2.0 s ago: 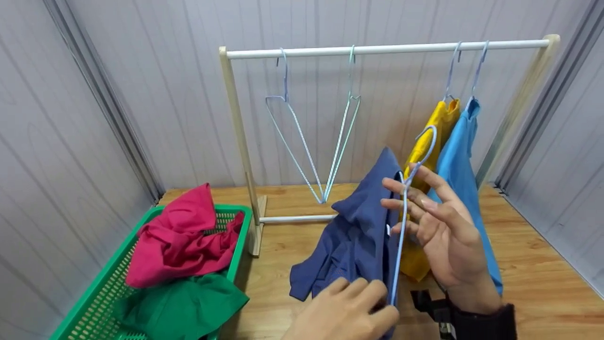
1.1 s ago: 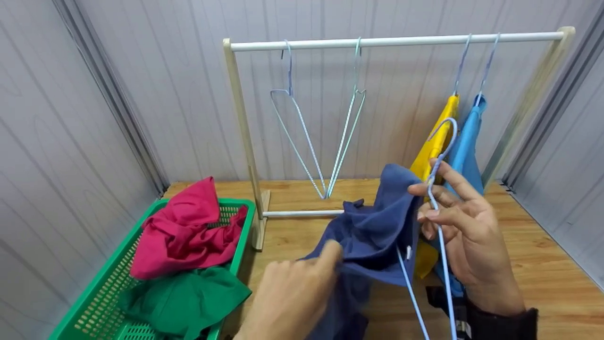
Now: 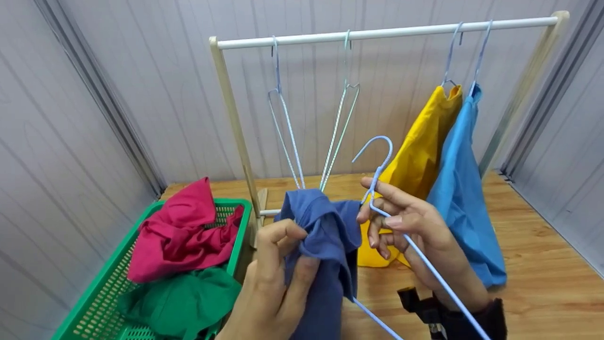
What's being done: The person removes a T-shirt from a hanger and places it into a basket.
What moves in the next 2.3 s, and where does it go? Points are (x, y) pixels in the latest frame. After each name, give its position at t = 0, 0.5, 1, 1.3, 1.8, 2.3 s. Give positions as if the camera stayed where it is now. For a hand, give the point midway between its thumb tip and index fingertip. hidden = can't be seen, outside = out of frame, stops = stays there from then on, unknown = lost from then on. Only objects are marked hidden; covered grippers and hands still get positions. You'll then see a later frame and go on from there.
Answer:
navy blue T-shirt: (326, 255) (326, 256) (322, 275) (330, 274) (330, 269) hidden
lavender-blue wire hanger: (377, 222) (387, 222) (428, 220) (422, 216) (423, 193) hidden
left hand: (305, 243) (327, 236) (310, 248) (324, 274) (324, 281) unknown
right hand: (373, 195) (391, 188) (437, 192) (438, 194) (428, 175) unknown

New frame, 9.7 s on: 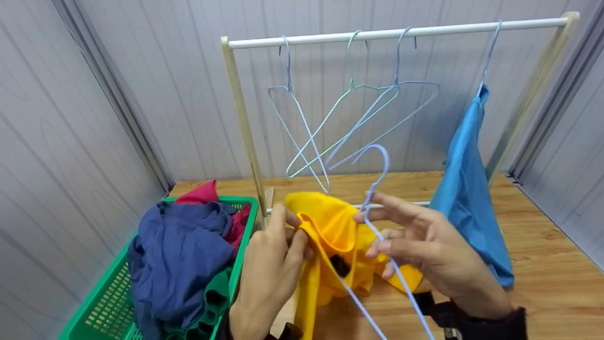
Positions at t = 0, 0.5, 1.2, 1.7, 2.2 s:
yellow T-shirt: (332, 246) (330, 242) (355, 270) stops
lavender-blue wire hanger: (370, 227) (370, 219) (430, 208) (464, 201) (449, 109)
left hand: (299, 227) (316, 221) (345, 258) (344, 277) (345, 284)
right hand: (373, 213) (368, 204) (442, 187) (486, 195) (446, 81)

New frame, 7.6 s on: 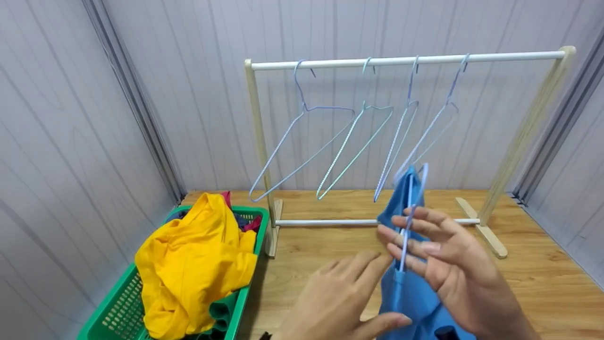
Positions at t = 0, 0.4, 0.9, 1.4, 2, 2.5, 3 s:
light blue T-shirt: hidden (412, 286) (416, 262) (425, 268) (380, 278) (373, 279) (377, 284)
lavender-blue wire hanger: hidden (404, 221) (432, 220) (474, 225) (410, 241) (449, 240) (514, 245)

